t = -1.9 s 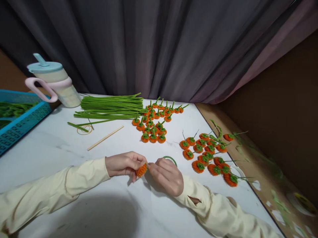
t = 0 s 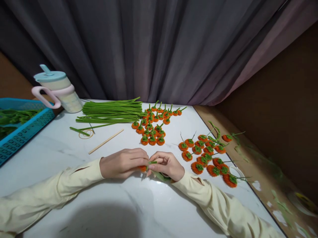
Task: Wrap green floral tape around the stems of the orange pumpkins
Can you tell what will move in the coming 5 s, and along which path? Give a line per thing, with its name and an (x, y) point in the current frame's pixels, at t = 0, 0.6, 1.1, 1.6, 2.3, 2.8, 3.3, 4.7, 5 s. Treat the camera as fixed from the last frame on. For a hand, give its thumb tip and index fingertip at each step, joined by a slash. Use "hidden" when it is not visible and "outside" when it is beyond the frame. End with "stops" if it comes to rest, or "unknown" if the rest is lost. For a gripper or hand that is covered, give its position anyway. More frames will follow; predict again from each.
roll of green floral tape: (163, 176) (166, 169) (168, 163) (161, 180) hidden hidden (159, 179) (162, 167) (162, 166)
left hand: (144, 170)/(151, 172) (149, 161)/(146, 161) (148, 160)/(146, 162) (141, 182)/(146, 175) (144, 170)/(143, 170) (148, 165)/(148, 162) (145, 168)/(143, 172) (137, 170)/(135, 178) (133, 172)/(134, 180)
right hand: (149, 167)/(150, 164) (152, 166)/(148, 166) (153, 169)/(148, 166) (147, 173)/(148, 173) (148, 170)/(146, 171) (150, 168)/(147, 171) (146, 169)/(146, 171) (148, 175)/(143, 174) (146, 175)/(142, 177)

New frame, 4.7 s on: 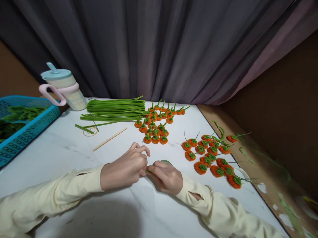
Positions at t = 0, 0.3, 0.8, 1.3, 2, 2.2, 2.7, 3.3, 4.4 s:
left hand: (141, 168)/(138, 176) (137, 170)/(137, 177) (146, 167)/(142, 173) (150, 169)/(142, 175) (150, 168)/(142, 173) (148, 169)/(142, 172) (148, 162)/(143, 167) (148, 165)/(140, 169) (146, 163)/(140, 167)

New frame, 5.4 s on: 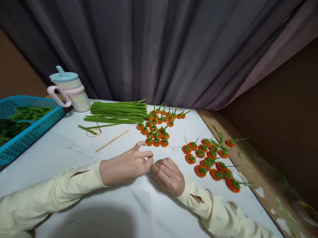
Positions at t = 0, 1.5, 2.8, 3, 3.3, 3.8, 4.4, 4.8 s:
orange pipe-cleaner pumpkin with green stem: hidden hidden hidden hidden (142, 167) (150, 168) (151, 166) (152, 165)
roll of green floral tape: (160, 163) hidden hidden hidden (159, 180) stops
left hand: (148, 163)/(142, 168) (139, 169)/(145, 173) (148, 189)/(139, 195) unknown
right hand: (154, 169)/(150, 168) (149, 172)/(149, 180) (148, 188)/(154, 197) (151, 179)/(153, 188) (145, 190)/(147, 178) (150, 170)/(144, 161) (147, 171)/(146, 165) (148, 170)/(147, 163)

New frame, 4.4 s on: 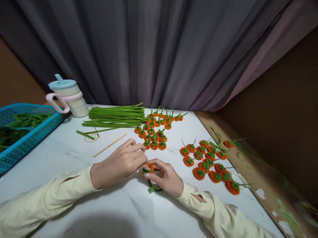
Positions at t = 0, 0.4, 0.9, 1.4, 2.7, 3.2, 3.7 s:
left hand: (146, 159)/(142, 165) (147, 165)/(137, 170) (141, 167)/(128, 173) (145, 178)/(144, 170) (147, 161)/(135, 160) (142, 161)/(140, 164) (147, 165)/(140, 166)
right hand: (145, 174)/(144, 169) (146, 174)/(145, 167) (145, 174)/(145, 167) (146, 173)/(146, 167) (146, 172)/(146, 167) (146, 172)/(145, 168) (159, 181)/(158, 157)

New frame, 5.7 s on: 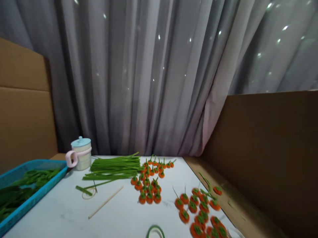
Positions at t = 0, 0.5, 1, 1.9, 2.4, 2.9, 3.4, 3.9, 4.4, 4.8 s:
roll of green floral tape: (156, 234) (150, 228) (145, 223) (145, 230) (142, 230) (146, 233) (151, 236) (153, 226) (153, 222) (153, 222)
orange pipe-cleaner pumpkin with green stem: (142, 199) (142, 199) (142, 199) (141, 196) (139, 198) (136, 197) (133, 200) (138, 201) (140, 207) (139, 209)

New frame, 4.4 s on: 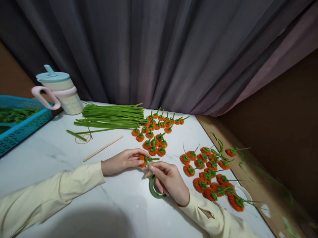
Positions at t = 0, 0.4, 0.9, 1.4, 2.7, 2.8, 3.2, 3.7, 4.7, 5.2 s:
orange pipe-cleaner pumpkin with green stem: (143, 161) (142, 161) (142, 166) (142, 168) (144, 173) (144, 173) (144, 172) (143, 171) (144, 176) (145, 175)
left hand: (145, 161)/(149, 157) (141, 165)/(146, 157) (139, 171)/(150, 162) (139, 172)/(150, 167) (142, 177)/(152, 172) (142, 177)/(151, 172) (140, 173)/(148, 173) (146, 176)/(145, 170) (139, 174)/(148, 171) (142, 178)/(152, 178)
right hand: (150, 164)/(147, 174) (151, 165)/(149, 167) (149, 166)/(150, 170) (149, 168)/(149, 169) (149, 167)/(150, 173) (149, 168)/(150, 173) (148, 172)/(150, 172) (148, 174)/(149, 169) (150, 171)/(152, 171) (150, 171)/(152, 172)

